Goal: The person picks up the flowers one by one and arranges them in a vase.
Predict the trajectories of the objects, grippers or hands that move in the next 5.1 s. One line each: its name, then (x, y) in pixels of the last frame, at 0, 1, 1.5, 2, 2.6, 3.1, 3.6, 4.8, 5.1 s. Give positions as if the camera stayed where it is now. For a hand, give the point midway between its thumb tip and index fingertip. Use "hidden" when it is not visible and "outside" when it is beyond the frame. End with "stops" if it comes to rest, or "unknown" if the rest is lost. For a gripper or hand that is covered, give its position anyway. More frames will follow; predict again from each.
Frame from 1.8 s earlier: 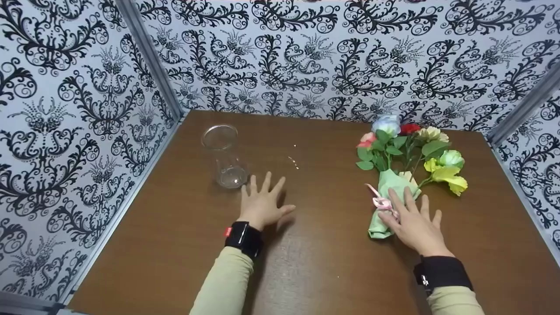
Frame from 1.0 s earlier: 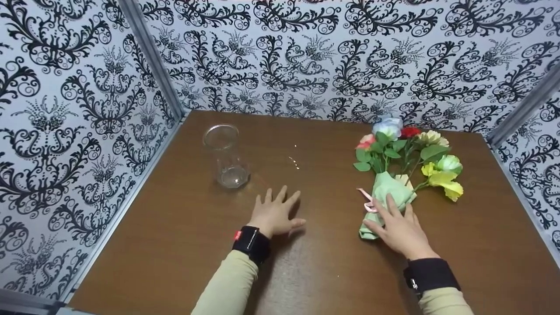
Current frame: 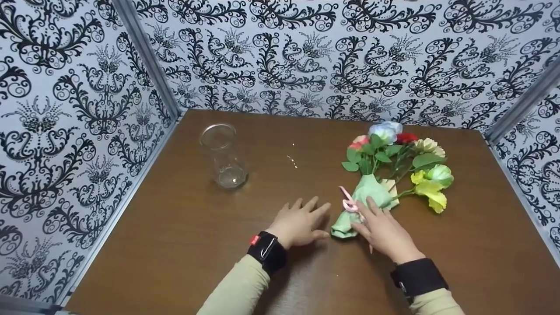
bouquet of artificial flowers: (392, 171) (383, 174) (380, 175) stops
pink ribbon: (350, 206) (336, 213) (329, 213) (320, 211) stops
green wrapping paper: (362, 203) (347, 203) (341, 202) (332, 200) (330, 199) stops
left hand: (331, 221) (333, 232) (323, 229) (314, 223) stops
right hand: (356, 215) (347, 215) (342, 220) (341, 219) (332, 207) (323, 199) (320, 203) (324, 197) (327, 194)

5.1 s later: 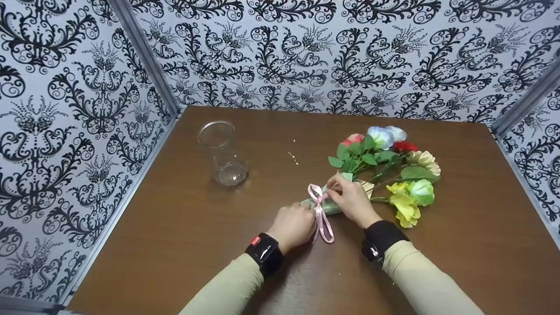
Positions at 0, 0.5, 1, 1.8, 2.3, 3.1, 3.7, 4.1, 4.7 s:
left hand: (313, 221) (317, 218) (317, 214) (312, 215) (319, 213) (319, 212) (315, 215) stops

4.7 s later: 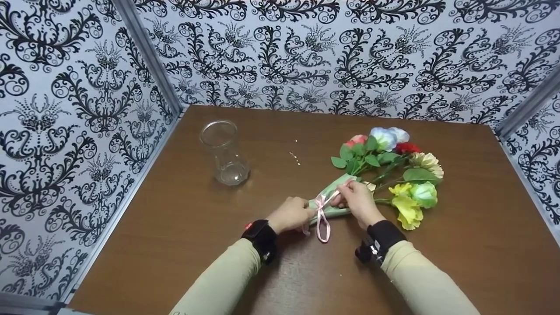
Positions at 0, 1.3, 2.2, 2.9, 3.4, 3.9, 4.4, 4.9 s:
left hand: (316, 218) (298, 220) (290, 220) (283, 220) (280, 219) (275, 219) (269, 219) (262, 218)
right hand: (339, 192) (351, 189) (358, 187) (360, 182) (365, 177) (371, 175) (374, 176) (377, 176)

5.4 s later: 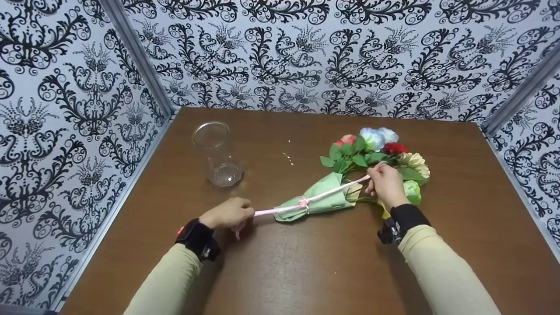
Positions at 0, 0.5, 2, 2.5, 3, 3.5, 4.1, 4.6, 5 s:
left hand: (251, 219) (251, 220) (253, 216) (274, 196) (298, 206) (300, 210) (299, 210) stops
right hand: (371, 175) (381, 170) (396, 160) (370, 159) (328, 184) (309, 209) (310, 216) stops

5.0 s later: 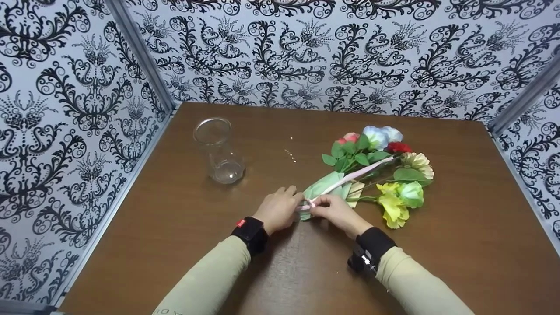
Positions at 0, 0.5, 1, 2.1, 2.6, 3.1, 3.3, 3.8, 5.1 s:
pink ribbon: (312, 202) (318, 199) (324, 195) (335, 190) (339, 188) (341, 187) (341, 187) (344, 190) (342, 229)
right hand: (312, 213) (316, 208) (324, 202) (343, 187) (353, 178) (363, 174) (366, 171) (377, 169) (367, 230)

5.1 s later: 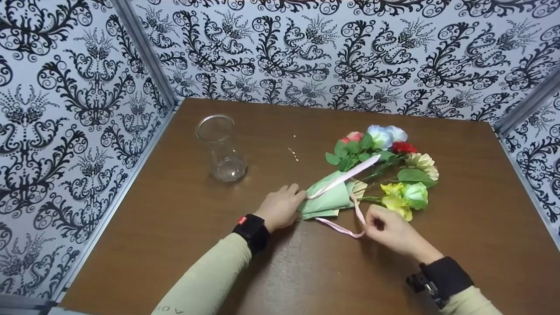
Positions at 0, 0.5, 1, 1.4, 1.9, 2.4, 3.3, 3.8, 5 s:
pink ribbon: (345, 229) (344, 230) (342, 229) (341, 225) (325, 180) (319, 174) (302, 165) (285, 173) (286, 174)
left hand: (303, 209) (305, 209) (307, 210) (309, 205) (301, 198) (288, 191) (295, 173) (278, 183) (299, 195)
right hand: (370, 232) (360, 246) (354, 244) (344, 229) (339, 226) (339, 223) (339, 224) (339, 224) (352, 214)

